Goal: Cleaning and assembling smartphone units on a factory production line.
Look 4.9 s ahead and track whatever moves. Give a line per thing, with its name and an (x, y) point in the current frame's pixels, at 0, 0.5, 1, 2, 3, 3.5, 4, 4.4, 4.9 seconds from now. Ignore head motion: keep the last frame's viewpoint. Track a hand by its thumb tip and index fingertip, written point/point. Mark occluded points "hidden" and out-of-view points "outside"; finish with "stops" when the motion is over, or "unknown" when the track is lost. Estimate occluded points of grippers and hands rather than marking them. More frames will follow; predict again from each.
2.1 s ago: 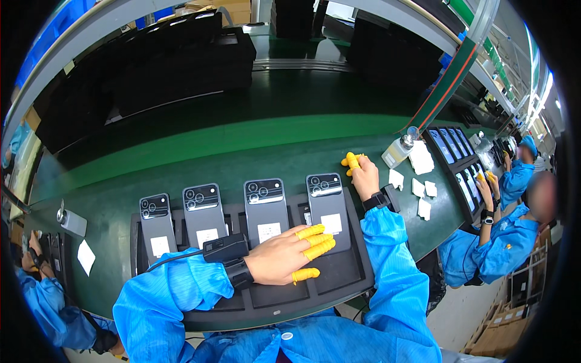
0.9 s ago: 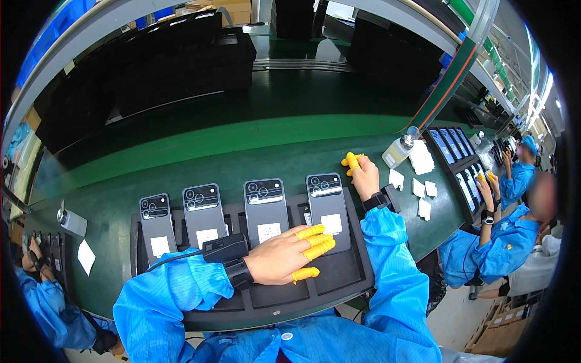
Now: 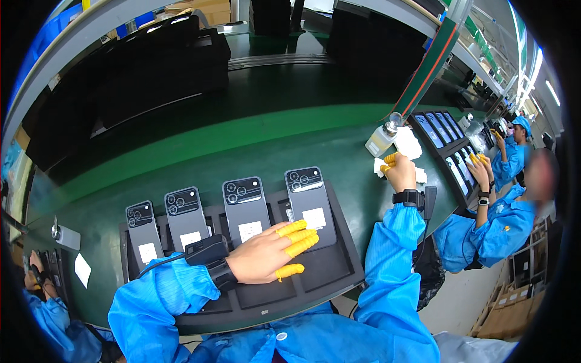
folded white cleaning wipe: (379, 167) (358, 151) (328, 160) hidden (309, 177) (296, 182) (327, 169) (304, 186) (325, 169)
left hand: (301, 269)/(315, 236) (301, 268)/(315, 236) (303, 268)/(315, 237) (303, 273)/(316, 240) (309, 275)/(325, 248) stops
right hand: (383, 169)/(388, 162) (369, 156)/(365, 144) (339, 160)/(331, 148) (402, 135)/(397, 128) (325, 183)/(313, 174) (308, 195)/(300, 183) (340, 179)/(335, 172) (321, 193)/(311, 184) (333, 180)/(331, 175)

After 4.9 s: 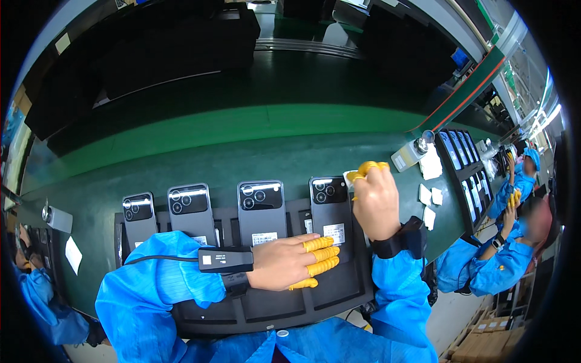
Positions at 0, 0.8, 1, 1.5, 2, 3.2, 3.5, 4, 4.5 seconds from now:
folded white cleaning wipe: (350, 178) (331, 186) (335, 192) (333, 183) (328, 187) (324, 202) (320, 191) (344, 194) (360, 182)
right hand: (356, 190)/(356, 185) (346, 197)/(339, 186) (350, 202)/(342, 192) (344, 198)/(338, 187) (340, 200)/(333, 189) (342, 215)/(334, 207) (338, 205)/(333, 197) (357, 206)/(351, 196) (370, 191)/(364, 182)

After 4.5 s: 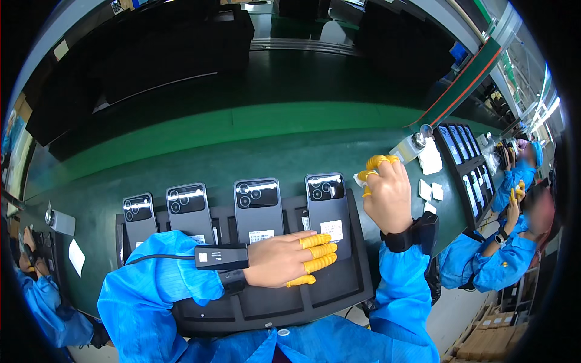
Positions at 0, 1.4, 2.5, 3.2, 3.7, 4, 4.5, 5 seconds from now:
folded white cleaning wipe: (359, 179) (337, 182) (335, 194) (268, 197) (259, 190) (253, 204) (268, 187) (241, 193)
left hand: (313, 282)/(334, 256) (315, 280)/(335, 256) (268, 278)/(298, 253) (265, 276)/(288, 250) (255, 272)/(287, 248) (258, 271)/(287, 248) stops
right hand: (368, 187)/(362, 178) (351, 196)/(345, 193) (354, 204)/(343, 196) (286, 211)/(277, 205) (278, 204)/(270, 199) (275, 217)/(267, 209) (292, 194)/(281, 188) (260, 201)/(255, 194)

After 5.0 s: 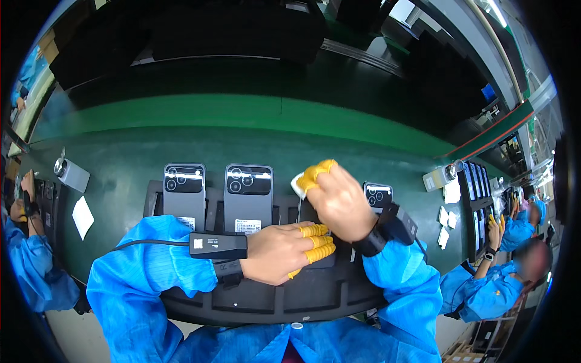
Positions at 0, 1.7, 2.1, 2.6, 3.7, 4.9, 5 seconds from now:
folded white cleaning wipe: (298, 185) (350, 181) (315, 188) (315, 213) (328, 200) (351, 189) (338, 189)
left hand: (297, 265)/(332, 246) (308, 263)/(330, 245) stops
right hand: (315, 196)/(312, 188) (358, 192)/(354, 186) (333, 200)/(327, 188) (333, 218)/(320, 211) (343, 213)/(340, 207) (361, 200)/(359, 195) (355, 199)/(350, 191)

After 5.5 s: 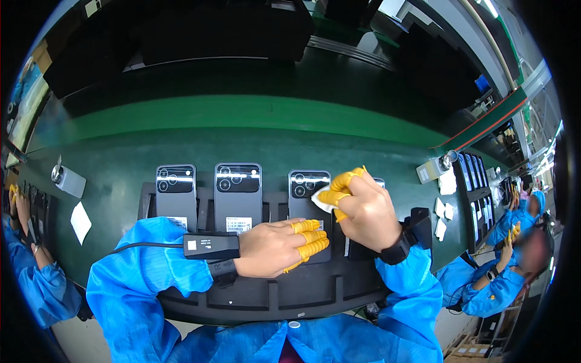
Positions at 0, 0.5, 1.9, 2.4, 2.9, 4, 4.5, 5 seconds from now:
folded white cleaning wipe: (321, 199) (314, 175) (306, 184) (336, 159) (357, 169) (292, 186) (300, 188) (300, 191)
left hand: (302, 258)/(326, 242) (301, 257)/(324, 241) (300, 257)/(325, 242) (302, 257)/(324, 241) (348, 250)/(356, 225) (283, 269)/(308, 237) (282, 263)/(305, 237) (289, 265)/(308, 238)
right hand: (339, 207)/(334, 203) (333, 182)/(324, 175) (322, 193)/(313, 184) (350, 170)/(341, 156) (373, 177)/(363, 161) (314, 195)/(305, 190) (317, 196)/(309, 192) (317, 198)/(311, 193)

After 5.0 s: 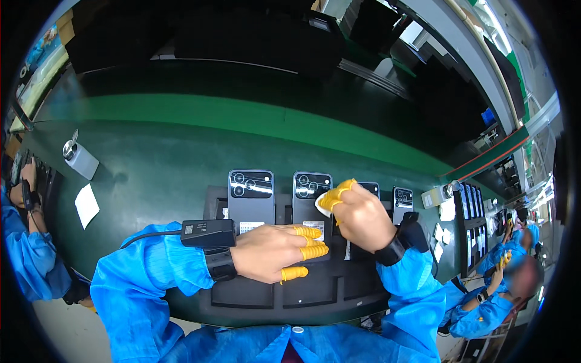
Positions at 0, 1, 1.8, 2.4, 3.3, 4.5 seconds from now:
folded white cleaning wipe: (322, 204) (299, 197) (316, 207) (320, 197) (338, 172) (308, 192)
right hand: (337, 213)/(332, 207) (321, 202)/(312, 197) (335, 212)/(320, 202) (338, 202)/(328, 193) (352, 180)/(342, 171) (324, 197)/(315, 190)

